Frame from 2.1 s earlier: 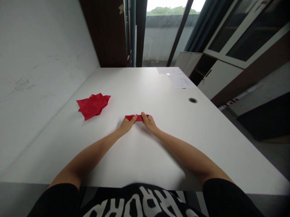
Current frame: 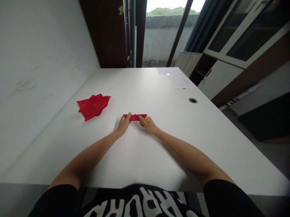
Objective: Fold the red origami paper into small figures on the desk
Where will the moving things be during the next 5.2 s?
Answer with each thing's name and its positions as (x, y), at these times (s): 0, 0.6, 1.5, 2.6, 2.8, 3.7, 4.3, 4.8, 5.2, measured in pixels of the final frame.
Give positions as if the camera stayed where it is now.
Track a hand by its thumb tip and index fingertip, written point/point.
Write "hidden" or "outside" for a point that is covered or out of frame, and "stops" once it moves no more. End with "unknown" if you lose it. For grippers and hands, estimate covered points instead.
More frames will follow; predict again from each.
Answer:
folded red paper boat: (135, 118) (137, 116) (135, 113) (179, 106) (184, 107) stops
red origami paper sheet: (93, 107) (93, 107) (93, 107) (93, 107) (93, 107) (91, 106) (126, 113) (132, 113) (132, 111)
left hand: (131, 112)/(132, 117) (134, 114)/(132, 121) (131, 113)/(130, 115) (124, 110)/(125, 110) (113, 107)/(112, 106) (99, 106)/(99, 104) (134, 120)/(136, 118) (126, 128)/(129, 117) (123, 119)/(126, 116)
right hand: (139, 116)/(143, 126) (140, 116)/(142, 124) (142, 114)/(142, 115) (185, 105)/(183, 106) (191, 108)/(193, 106) (150, 111)/(148, 111) (141, 121)/(137, 113) (142, 119)/(140, 118) (145, 116)/(143, 115)

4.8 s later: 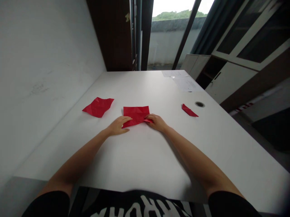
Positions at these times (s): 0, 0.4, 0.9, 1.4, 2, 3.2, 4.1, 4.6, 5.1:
red origami paper sheet: (136, 116) (136, 114) (138, 113) (139, 116) (138, 119) (138, 122) (135, 118) stops
left hand: (130, 130)/(133, 120) (127, 121)/(130, 119) (127, 109)/(129, 109) (127, 115)/(129, 114) (130, 119)/(131, 114) (132, 119)/(132, 115) (130, 120)/(130, 118) (131, 121)/(132, 117) (135, 123)/(136, 122)
right hand: (146, 122)/(143, 121) (149, 119)/(147, 118) (151, 113)/(150, 112) (153, 113)/(151, 112) (150, 116)/(148, 118) (149, 118)/(146, 115) (143, 127)/(138, 125) (142, 126)/(139, 126) (142, 122)/(142, 120)

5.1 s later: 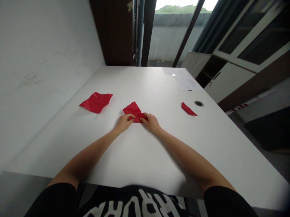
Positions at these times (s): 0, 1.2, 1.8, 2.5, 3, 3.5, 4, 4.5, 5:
red origami paper sheet: (135, 113) (135, 108) (137, 114) (140, 116) (139, 116) (137, 117) (137, 117) (138, 114) (144, 123)
left hand: (134, 120)/(135, 118) (129, 112)/(128, 113) (132, 120)/(134, 120) (135, 123)/(136, 122) (135, 123)/(139, 122) (134, 121)/(135, 115) (133, 120)/(137, 115) (137, 118)/(136, 113) (140, 124)/(139, 124)
right hand: (141, 118)/(141, 117) (145, 115)/(150, 102) (143, 123)/(139, 123) (144, 118)/(143, 116) (145, 116)/(147, 115) (143, 118)/(145, 117) (140, 119)/(142, 117) (142, 115)/(143, 117) (144, 112)/(147, 114)

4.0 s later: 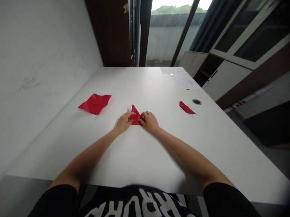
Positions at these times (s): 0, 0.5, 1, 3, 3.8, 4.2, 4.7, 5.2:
red origami paper sheet: (135, 117) (137, 114) (142, 123) (139, 123) (139, 121) stops
left hand: (132, 120)/(136, 115) (136, 118)/(134, 113) (139, 124)/(138, 124) (132, 114)/(135, 120) (134, 116)/(134, 112) (136, 119)/(135, 110) (130, 120)/(134, 115) (135, 126)/(136, 116)
right hand: (139, 119)/(141, 117) (140, 115)/(142, 117) (142, 112)/(145, 114) unknown

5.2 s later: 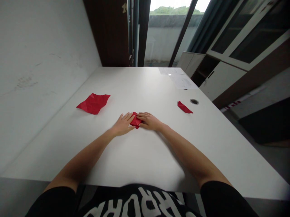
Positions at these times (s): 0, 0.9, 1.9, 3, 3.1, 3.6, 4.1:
left hand: (134, 126)/(135, 116) (135, 125)/(136, 114) (136, 128)/(138, 116) (131, 124)/(130, 125) (131, 122)/(129, 124) (130, 120)/(131, 118) (134, 124)/(138, 118)
right hand: (140, 123)/(135, 118) (143, 124)/(139, 119) (141, 125)/(137, 123) (142, 122)/(141, 123) (141, 120)/(142, 123) (139, 117)/(141, 117) (140, 116)/(143, 116)

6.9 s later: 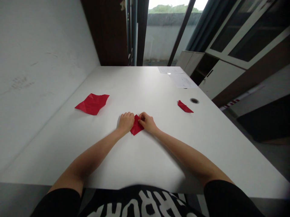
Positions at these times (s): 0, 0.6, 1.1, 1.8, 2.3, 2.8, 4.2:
red origami paper sheet: (137, 125) (136, 126) (135, 122) (140, 121) (141, 115) (144, 112) (139, 117)
right hand: (140, 120)/(140, 118) (139, 120)/(138, 117) (139, 118)/(141, 119) (144, 111)/(146, 118) (149, 109)/(148, 115) (143, 114)/(143, 114) (143, 116)/(144, 118)

